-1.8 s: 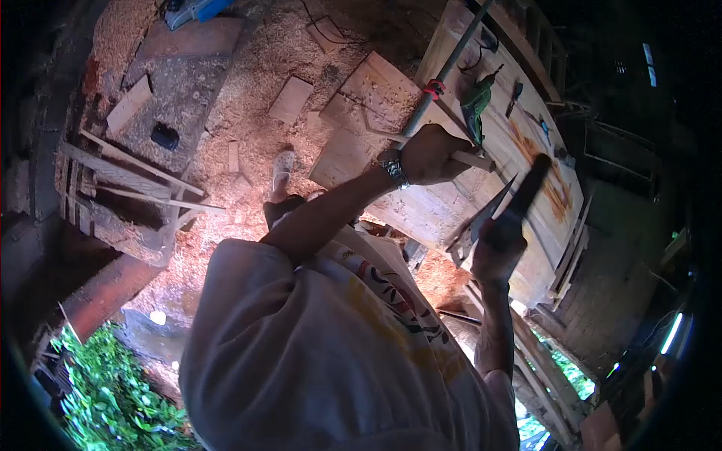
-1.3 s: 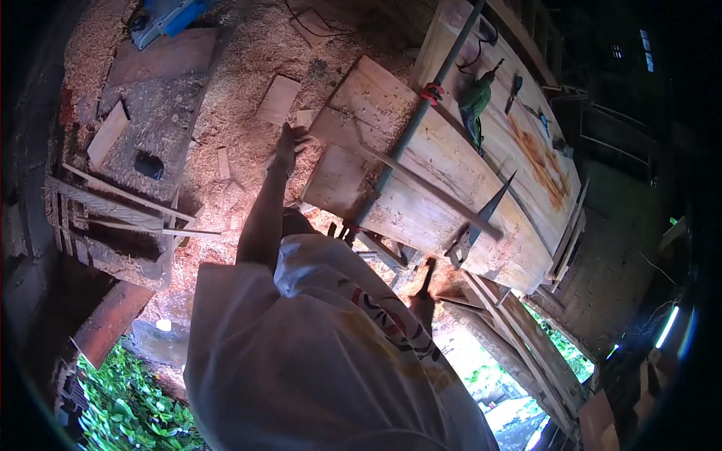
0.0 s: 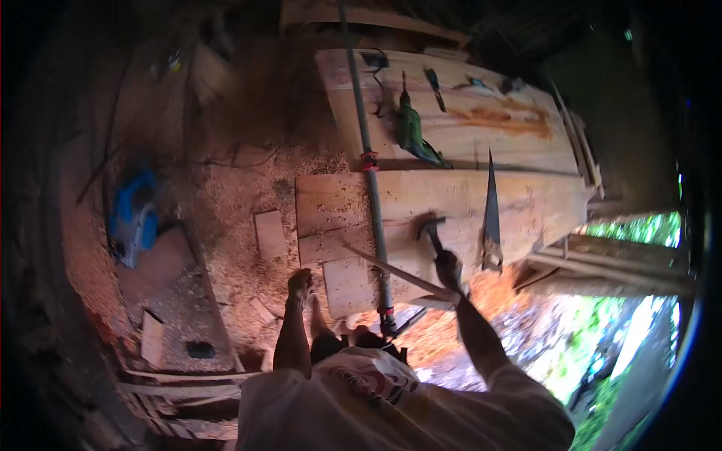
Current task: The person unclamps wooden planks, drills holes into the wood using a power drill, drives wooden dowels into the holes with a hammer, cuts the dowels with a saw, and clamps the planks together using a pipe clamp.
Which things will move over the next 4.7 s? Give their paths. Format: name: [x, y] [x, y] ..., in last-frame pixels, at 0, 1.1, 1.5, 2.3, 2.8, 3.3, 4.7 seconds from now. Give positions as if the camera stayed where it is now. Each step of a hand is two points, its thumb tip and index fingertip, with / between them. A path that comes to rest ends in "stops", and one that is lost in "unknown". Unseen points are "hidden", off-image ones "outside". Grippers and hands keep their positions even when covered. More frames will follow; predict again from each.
hand saw with wooden handle: [492, 216] [442, 342] [383, 330] [373, 312] [365, 319] [367, 334] [350, 312]
long wooden dowel: [400, 274] [400, 274] [400, 274] [380, 259] [375, 257] [368, 254] [304, 256]
left hand: [307, 269]/[310, 272] [342, 343]/[340, 341] [387, 277]/[380, 262] [389, 249]/[372, 263] [388, 249]/[372, 264] [387, 251]/[370, 264] [344, 243]/[338, 261]
right hand: [434, 257]/[439, 255] [435, 384]/[430, 380] [397, 369]/[387, 369] [380, 344]/[373, 354] [377, 361]/[368, 368] [380, 375]/[374, 385] [365, 351]/[362, 360]

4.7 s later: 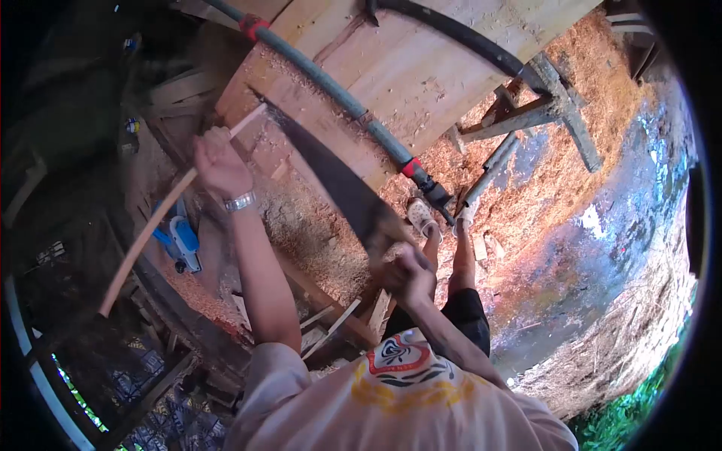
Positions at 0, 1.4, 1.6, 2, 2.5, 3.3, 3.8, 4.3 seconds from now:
hand saw with wooden handle: [347, 197] outside stops
long wooden dowel: [178, 189] [340, 51] stops
pipe clamp with red jaws: [316, 77] [316, 77] [289, 67] [299, 63] [311, 71] [339, 73] [337, 62] [300, 67]
short metal pipe: [490, 171] [505, 169] [503, 161] [483, 178] [479, 154] hidden hidden [505, 186]
left hand: [189, 144]/[207, 165] [383, 115]/[343, 115] [404, 162]/[391, 177] [432, 172]/[433, 191] [434, 166]/[434, 175] [433, 165]/[425, 159] [436, 166]/[427, 158] [424, 167]/[424, 172]
right hand: [408, 245]/[406, 262] [541, 159]/[542, 151] [508, 192]/[508, 181] [476, 189]/[474, 164] [486, 160]/[501, 159] [507, 184]/[505, 186] [499, 154]/[501, 158] [509, 182]/[515, 195]

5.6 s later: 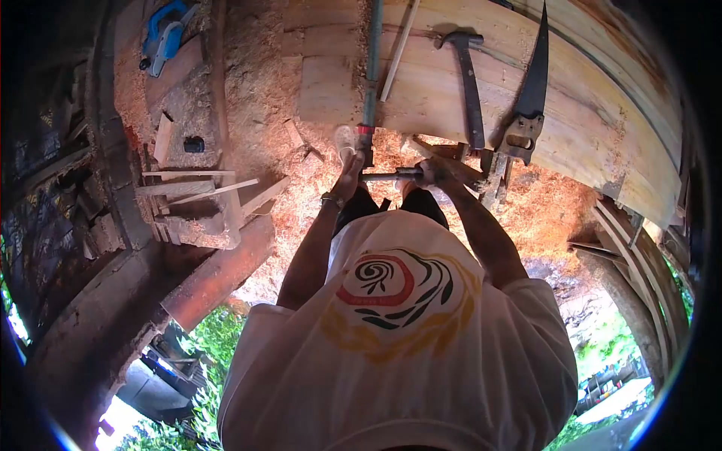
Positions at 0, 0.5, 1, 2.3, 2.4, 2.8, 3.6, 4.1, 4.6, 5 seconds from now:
pipe clamp with red jaws: [372, 56] [373, 54] [378, 50] [364, 55] [364, 55] [361, 37] [368, 23] [376, 16] [388, 12] outside
short metal pipe: [400, 175] [418, 176] [414, 181] [314, 174] [312, 172] [361, 170] [370, 226] [425, 260] [580, 262] [512, 88]
left hand: [357, 155]/[363, 158] [356, 157]/[347, 151] [353, 153]/[365, 153] [274, 141]/[286, 140] [287, 134]/[297, 135] [372, 145]/[374, 144] [366, 153]/[367, 151] [372, 151]/[372, 154] [396, 151]/[392, 155] [418, 149]/[422, 159]
right hand: [415, 182]/[418, 171] [431, 183]/[432, 176] [423, 187]/[431, 184] [282, 152]/[296, 162] [284, 149]/[282, 158] [366, 169]/[373, 167] [377, 267]/[381, 262] [457, 290]/[464, 286] [609, 305]/[604, 298] [532, 120]/[522, 119]

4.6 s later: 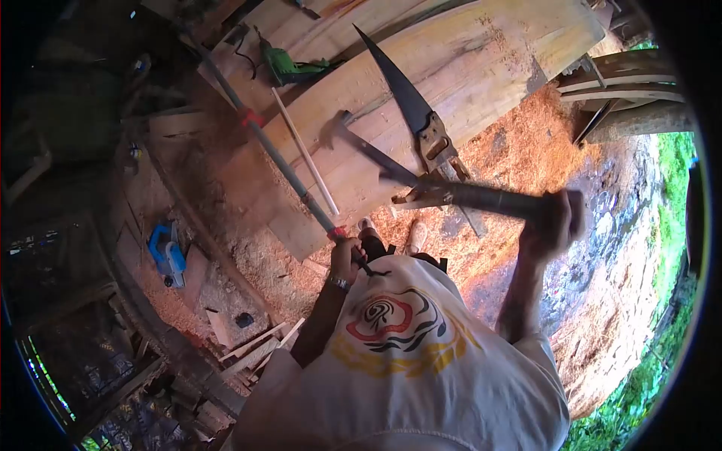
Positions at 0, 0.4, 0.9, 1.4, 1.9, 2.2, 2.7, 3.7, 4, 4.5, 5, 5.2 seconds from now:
pipe clamp with red jaws: [279, 161] [272, 154] [290, 143] [292, 139] [284, 139] [277, 141] [379, 159] [547, 116] [520, 57] [506, 7] [515, 12] [515, 13]
short metal pipe: [491, 201] [393, 120] [375, 134] stops
left hand: [356, 240]/[356, 244] [350, 236]/[358, 239] [373, 216]/[381, 222] [356, 205]/[379, 210] [253, 106]/[271, 107] [267, 105]/[263, 113] [386, 131]/[381, 133] [570, 143]/[569, 144] [549, 69]/[547, 69] outside [516, 6]/[513, 9] [539, 30]/[536, 32]
right hand: [556, 193]/[546, 195] [420, 127]/[415, 133] [416, 183]/[399, 191] [369, 227]/[379, 215] [370, 234]/[378, 225] [365, 239]/[371, 235] [480, 256]/[485, 251] [593, 249]/[593, 247] [576, 177]/[577, 179] [574, 72]/[574, 75] [573, 79]/[572, 80] [572, 80]/[570, 82]

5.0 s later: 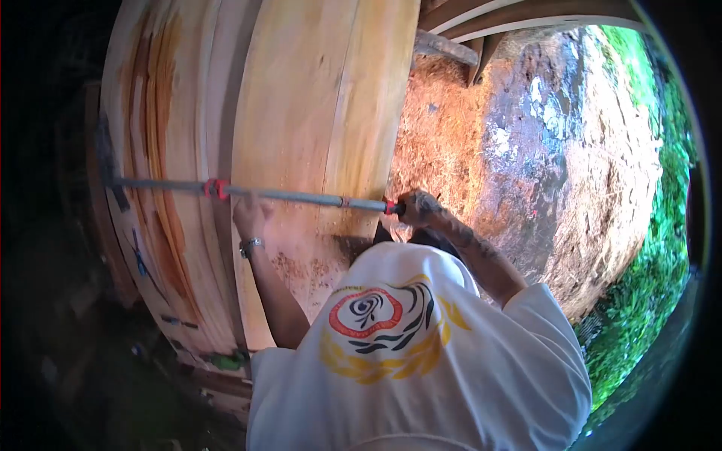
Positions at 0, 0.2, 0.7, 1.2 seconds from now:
pipe clamp with red jaws: [265, 194] [267, 193] [272, 178] [286, 178]
left hand: [257, 192]/[260, 200] [310, 220]/[310, 225] [388, 201]/[389, 185] [337, 235]/[330, 232]
right hand: [403, 212]/[403, 207] [402, 214]/[403, 208] [405, 195]/[407, 186] [408, 199]/[411, 191]

